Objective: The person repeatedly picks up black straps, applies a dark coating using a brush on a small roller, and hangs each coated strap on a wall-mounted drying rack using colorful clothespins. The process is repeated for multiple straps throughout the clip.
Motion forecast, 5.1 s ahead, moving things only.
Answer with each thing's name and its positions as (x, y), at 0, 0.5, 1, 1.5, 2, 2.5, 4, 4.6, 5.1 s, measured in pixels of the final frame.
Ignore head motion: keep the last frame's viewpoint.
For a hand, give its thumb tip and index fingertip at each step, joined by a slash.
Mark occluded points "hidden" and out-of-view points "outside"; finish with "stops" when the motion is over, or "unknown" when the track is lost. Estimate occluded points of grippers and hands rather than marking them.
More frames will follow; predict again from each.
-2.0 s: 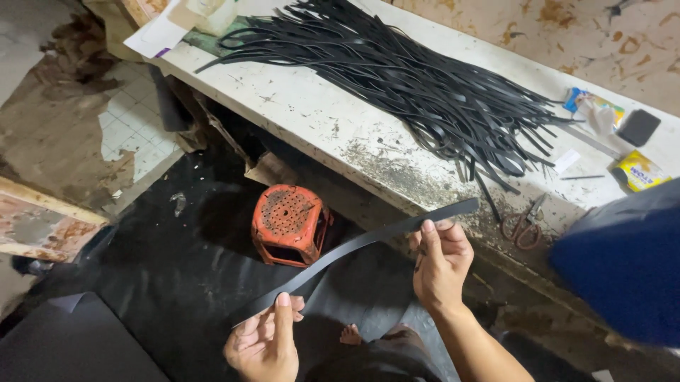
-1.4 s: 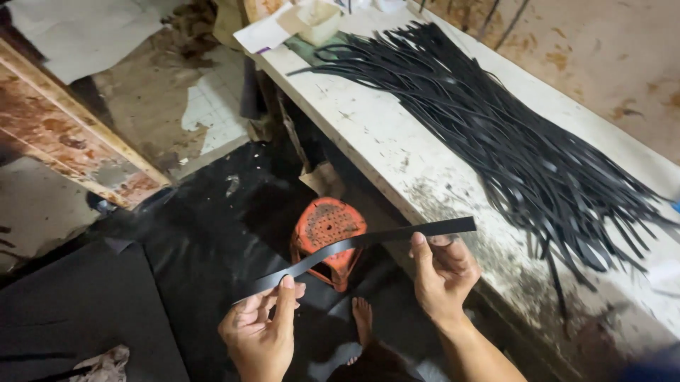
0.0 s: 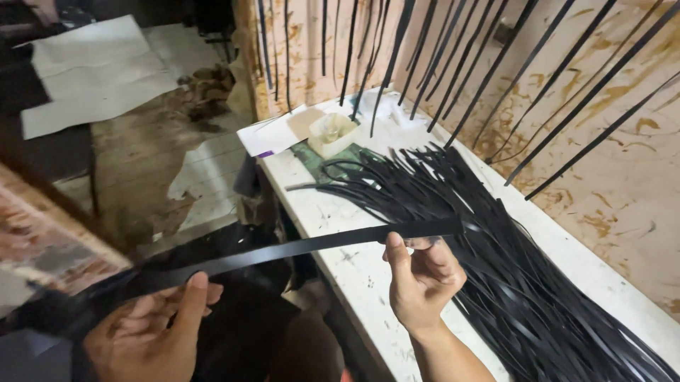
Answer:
black strap: (287, 249) (382, 2) outside outside hidden hidden outside outside outside
left hand: (195, 269)/(205, 290) outside outside outside unknown
right hand: (395, 234)/(401, 247) outside unknown

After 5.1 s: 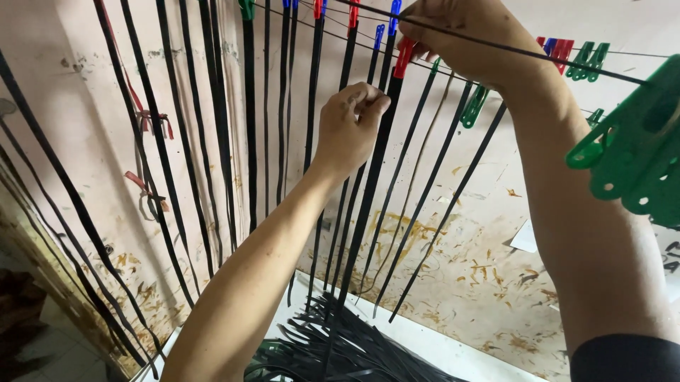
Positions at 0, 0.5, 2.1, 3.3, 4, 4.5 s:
black strap: (367, 202) (348, 206) (297, 166) hidden hidden hidden
small red clothespin: (404, 57) (391, 47) (314, 20) hidden hidden hidden
left hand: (385, 101)/(380, 115) (361, 133)/(363, 113) (291, 182)/(287, 145) (393, 332)/(390, 301) outside outside
right hand: (403, 27)/(402, 33) (391, 19)/(389, 20) unknown

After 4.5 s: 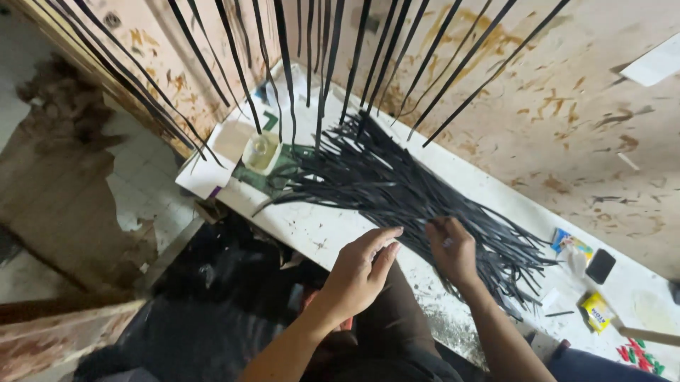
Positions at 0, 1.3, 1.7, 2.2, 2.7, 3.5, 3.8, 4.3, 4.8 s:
left hand: (396, 246)/(402, 230) (426, 306)/(421, 310) (445, 333)/(441, 335) (440, 367)/(439, 364) outside outside outside (468, 357)/(466, 353) (511, 322)/(508, 319)
right hand: (429, 229)/(431, 229) (389, 283)/(387, 269) (390, 288)/(389, 277) (409, 316)/(406, 300) (408, 312)/(406, 297) (409, 313)/(406, 298) (408, 312)/(406, 297) (427, 301)/(428, 292) (469, 261)/(475, 257)

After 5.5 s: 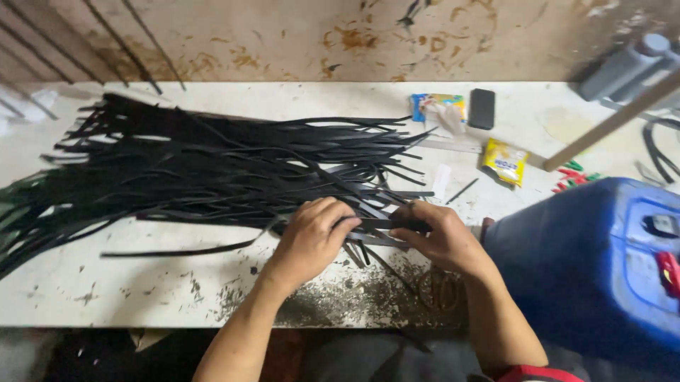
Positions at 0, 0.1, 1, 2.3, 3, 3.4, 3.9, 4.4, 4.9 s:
black strap: (324, 224) (329, 226) (606, 288) outside outside outside (667, 226) (653, 233) (657, 234)
left hand: (359, 220)/(356, 217) (361, 227)/(357, 222) (575, 286)/(619, 286) outside outside outside outside outside outside
right hand: (392, 233)/(396, 224) (415, 243)/(420, 235) (654, 315)/(662, 318) outside outside outside outside outside outside

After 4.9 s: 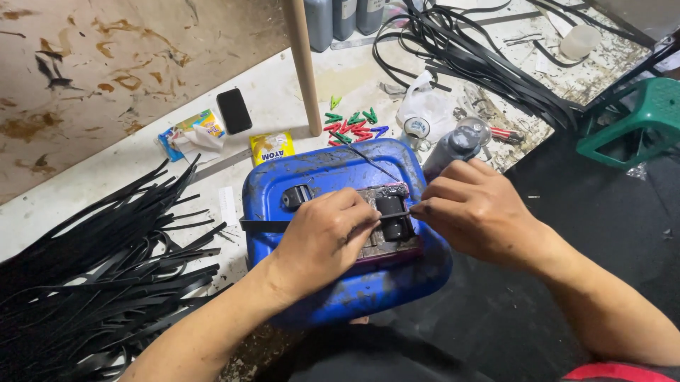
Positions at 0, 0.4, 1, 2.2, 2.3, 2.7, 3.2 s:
black strap: (266, 226) (267, 230) (272, 240) (394, 219) (399, 219) stops
right hand: (413, 209)/(424, 214) (407, 213)/(414, 218) (436, 209)/(442, 213) (414, 215)/(422, 218) (435, 217)/(442, 218) (420, 218)/(428, 218) (425, 217)/(435, 218)

